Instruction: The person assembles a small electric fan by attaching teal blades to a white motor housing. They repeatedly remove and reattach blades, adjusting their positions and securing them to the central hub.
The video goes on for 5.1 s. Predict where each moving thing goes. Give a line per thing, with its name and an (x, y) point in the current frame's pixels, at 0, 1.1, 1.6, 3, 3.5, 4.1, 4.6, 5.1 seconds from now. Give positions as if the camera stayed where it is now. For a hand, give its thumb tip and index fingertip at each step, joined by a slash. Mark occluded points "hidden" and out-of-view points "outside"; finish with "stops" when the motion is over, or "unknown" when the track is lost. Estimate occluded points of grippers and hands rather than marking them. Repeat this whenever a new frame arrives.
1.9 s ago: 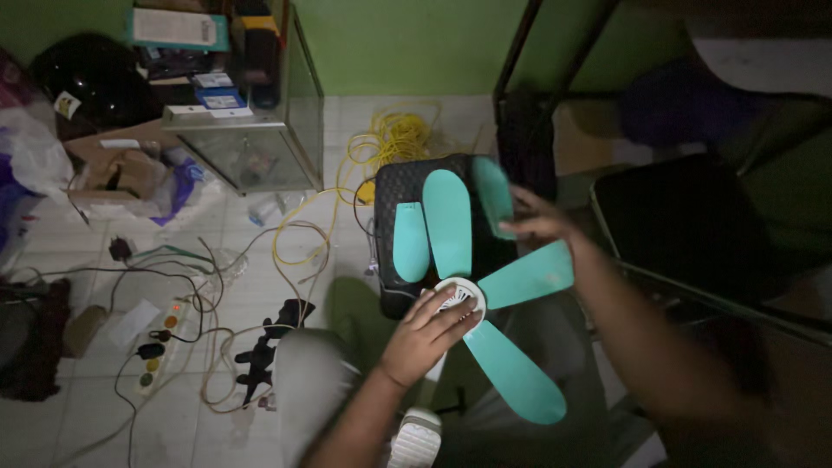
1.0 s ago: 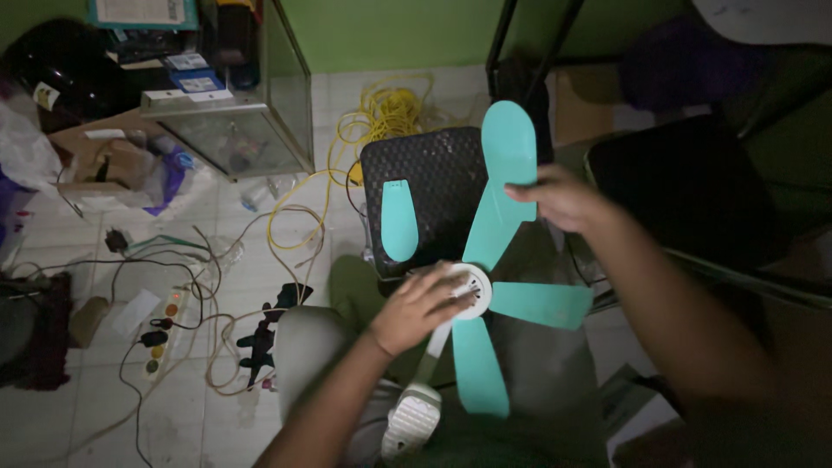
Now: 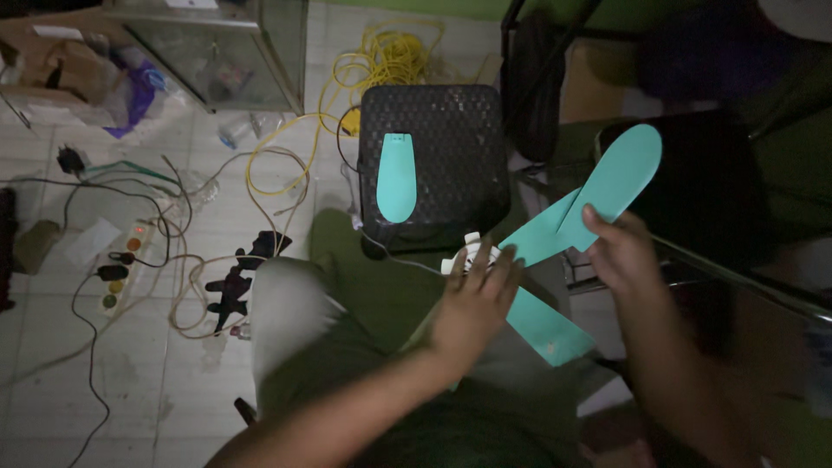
small fan with white motor housing and clip: (478, 266) (489, 280) (481, 280) (465, 265) (455, 252) stops
plain teal fan blade: (614, 185) (489, 160) (480, 180) (455, 181) (439, 176) (440, 180) (438, 186) (440, 191)
left hand: (492, 302)/(514, 263) (513, 326)/(528, 295) (493, 329)/(521, 292) (494, 306)/(510, 276) (473, 296)/(499, 260) (466, 298)/(499, 264) (475, 294)/(500, 272) (477, 293)/(500, 273)
right hand: (589, 212)/(582, 212) (492, 203)/(479, 191) (485, 219)/(479, 210) (466, 216)/(457, 209) (453, 205)/(445, 199) (453, 213)/(448, 208) (455, 220)/(452, 214) (453, 222)/(447, 218)

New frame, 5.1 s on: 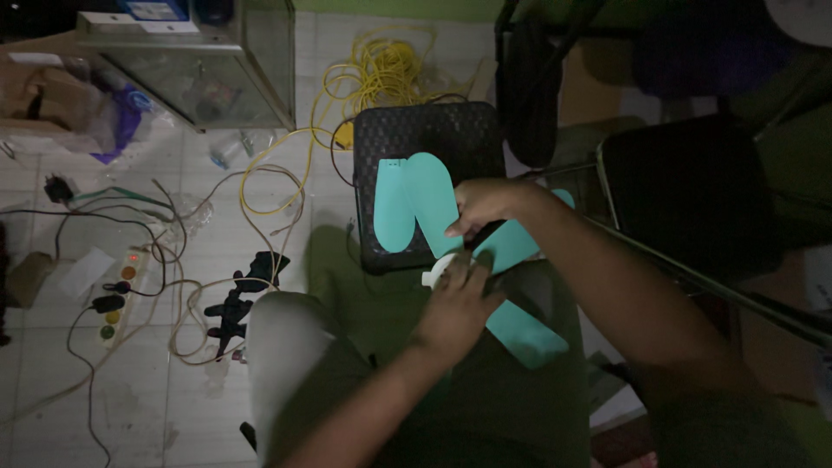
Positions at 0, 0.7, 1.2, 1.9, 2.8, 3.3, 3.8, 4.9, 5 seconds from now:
small fan with white motor housing and clip: (452, 274) (463, 271) (468, 278) (472, 283) (488, 298) (491, 301) (450, 209) (442, 184) (441, 186)
plain teal fan blade: (434, 203) (454, 227) (458, 237) (463, 203) (487, 241) (497, 240) (509, 185) (499, 216) (497, 219)
teal fan blade with round sticker: (394, 205) (385, 201) (373, 214) (359, 198) (399, 175) (425, 160) (550, 68) (565, 145) (565, 151)
plain teal fan blade: hidden hidden hidden hidden hidden hidden (334, 182) (404, 120) (405, 123)
left hand: (475, 313)/(498, 291) (495, 309)/(510, 286) (504, 315)/(517, 295) (509, 319)/(527, 295) (508, 335)/(528, 311) (444, 359)/(470, 324) (395, 201)/(420, 183) (459, 211)/(445, 157) (460, 218)/(453, 164)
right hand: (449, 235)/(442, 230) (421, 193)/(380, 165) (400, 178)/(385, 172) (407, 194)/(403, 183) (420, 187)/(444, 198) (440, 175)/(457, 190) (539, 96)/(534, 121) (536, 183)/(533, 200) (536, 188)/(532, 196)

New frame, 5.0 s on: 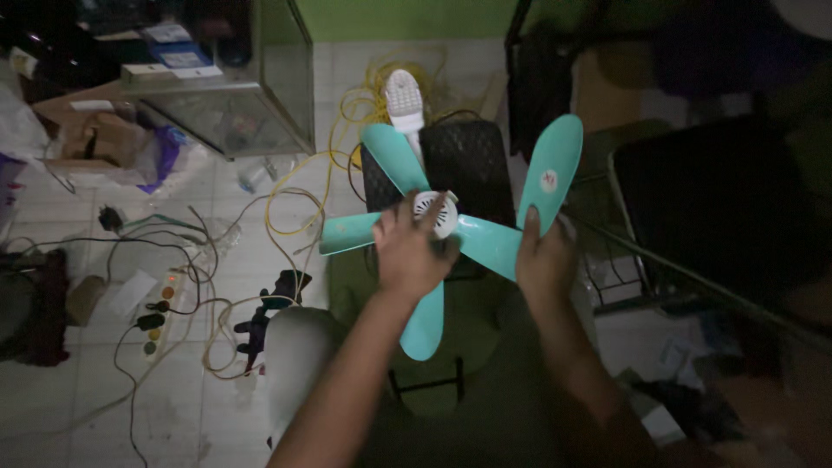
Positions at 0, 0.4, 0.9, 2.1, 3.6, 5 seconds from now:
small fan with white motor housing and clip: (433, 214) (430, 224) (429, 225) (418, 221) stops
plain teal fan blade: (490, 244) (497, 275) (477, 286) (471, 280) stops
teal fan blade with round sticker: (549, 177) (547, 180) (504, 184) (494, 187) (487, 188) (484, 190)
plain teal fan blade: (395, 159) (406, 159) (424, 143) (409, 143) stops
left hand: (455, 244)/(443, 194) (428, 258)/(443, 209) (420, 260)/(448, 213) (418, 247)/(436, 210) (409, 249)/(433, 209) (407, 247)/(432, 208)
right hand: (531, 212)/(532, 219) (527, 207)/(517, 210) (476, 201)/(473, 193) (462, 203)/(462, 193) (452, 206)/(456, 193) (449, 207)/(452, 197)

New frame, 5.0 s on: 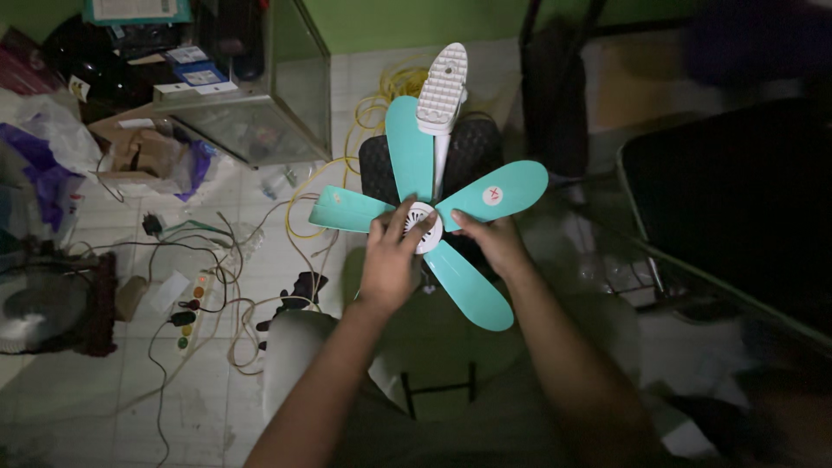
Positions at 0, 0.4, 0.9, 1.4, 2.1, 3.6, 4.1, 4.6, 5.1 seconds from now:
small fan with white motor housing and clip: (419, 226) (418, 230) (421, 235) (424, 244) (409, 242) (357, 121) (357, 164) (368, 157) (403, 158)
plain teal fan blade: (469, 287) (468, 293) (469, 300) (469, 306) (432, 312) (302, 198) (273, 192) (341, 57) (437, 257)
teal fan blade with round sticker: (493, 196) (493, 200) (498, 207) (501, 216) (496, 241) (409, 213) (357, 267) (275, 151) (515, 158)
plain teal fan blade: (410, 148) (411, 153) (415, 158) (421, 161) (431, 151) (464, 86) (461, 203) (333, 250) (428, 47)
left hand: (411, 255)/(435, 217) (408, 253)/(431, 218) (414, 260)/(437, 225) (415, 274)/(440, 236) (387, 269)/(422, 246) (460, 243)/(450, 231) (423, 236)/(405, 217) (432, 227)/(399, 211) (428, 238)/(444, 227)
right hand: (456, 214)/(460, 204) (491, 215)/(492, 196) (498, 151)/(453, 101) (467, 150)/(445, 107) (521, 170)/(517, 128) (469, 242)/(517, 218) (457, 319)/(465, 282) (401, 454)/(384, 407) (489, 258)/(513, 187)

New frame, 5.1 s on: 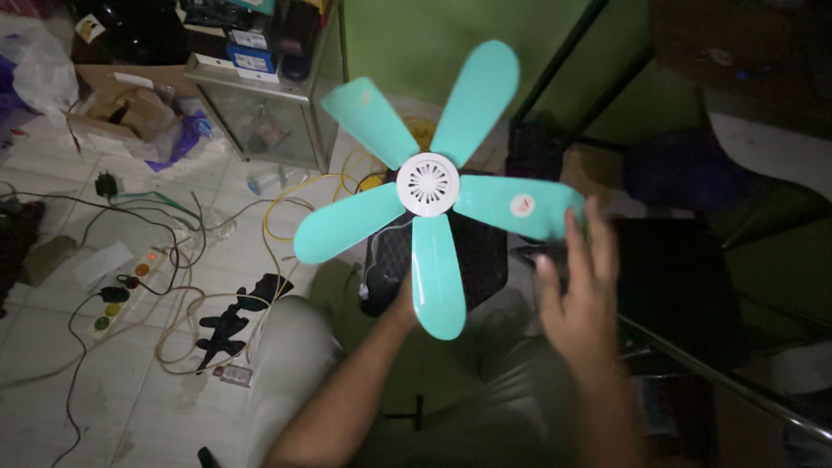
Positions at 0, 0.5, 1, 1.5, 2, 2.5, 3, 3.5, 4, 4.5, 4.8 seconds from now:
small fan with white motor housing and clip: (428, 183) (427, 181) (439, 186) (460, 196) (487, 215) (502, 215) (498, 216) (474, 215) (465, 209) (473, 198) (470, 200)
plain teal fan blade: (437, 276) (419, 87) (503, 245) (510, 266) (510, 293) (490, 270) (474, 279) (392, 260) (380, 205) (402, 159) (420, 148)
teal fan blade with round sticker: (521, 205) (335, 157) (520, 135) (548, 164) (566, 197) (461, 195) (459, 197) (480, 303) (443, 293) (423, 256) (425, 227)
plain teal fan blade: (476, 103) (374, 261) (416, 95) (460, 98) (513, 116) (530, 152) (523, 191) (516, 228) (517, 263) (502, 268) (488, 273)
left hand: (433, 257)/(447, 251) (440, 257)/(428, 232) (442, 261)/(433, 236) (431, 267)/(423, 241) (431, 279)/(435, 253) (396, 254)/(404, 225) (401, 256)/(397, 215) (416, 276)/(417, 243) (421, 281)/(423, 252) (397, 268)/(405, 236) (424, 215)/(425, 193)
right hand: (541, 260)/(571, 209) (485, 433)/(453, 402) (524, 266)/(534, 244) (523, 222)/(542, 175) (486, 249)/(481, 185) (492, 237)/(519, 197) (514, 214)/(518, 194) (487, 237)/(507, 202) (491, 229)/(496, 220) (486, 220)/(490, 223) (482, 225)/(483, 225)

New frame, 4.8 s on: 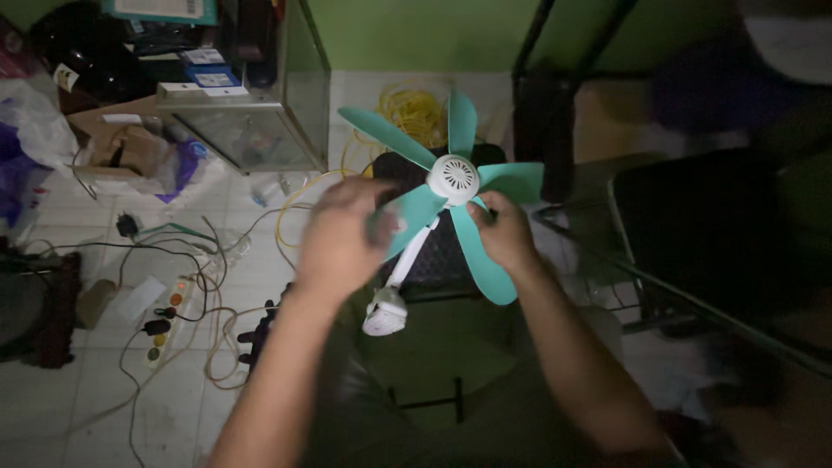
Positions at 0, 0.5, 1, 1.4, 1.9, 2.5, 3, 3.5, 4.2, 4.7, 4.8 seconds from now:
small fan with white motor housing and clip: (452, 181) (441, 191) (443, 186) (434, 189) (423, 186) (421, 188) (426, 192) (424, 200) (396, 193) stops
plain teal fan blade: (387, 135) (382, 144) (381, 141) (367, 151) (356, 159) (352, 170) (359, 174) (373, 186) (331, 164) stops
teal fan blade with round sticker: (410, 218) (356, 232) (360, 234) (358, 244) (355, 247) (363, 255) (368, 257) (352, 256) (328, 254) stops
plain teal fan blade: (484, 256) (470, 266) (462, 261) (457, 259) (455, 253) (466, 253) (471, 256) (494, 275) (481, 231) stops
left hand: (387, 218)/(384, 194) (445, 215)/(471, 183) (445, 211)/(470, 179) (429, 217)/(460, 181) (423, 210)/(453, 174) (430, 208)/(451, 172) (426, 211)/(451, 173) (412, 220)/(442, 176) (387, 209)/(424, 180) stops
right hand: (469, 207)/(471, 205) (455, 218)/(464, 211) (451, 218)/(458, 211) (440, 222)/(447, 209) (433, 218)/(440, 211) (437, 222)/(443, 215) (441, 231)/(442, 214) (479, 238)/(477, 219) (477, 214)/(488, 187) (478, 213)/(489, 191) (484, 208)/(493, 190)

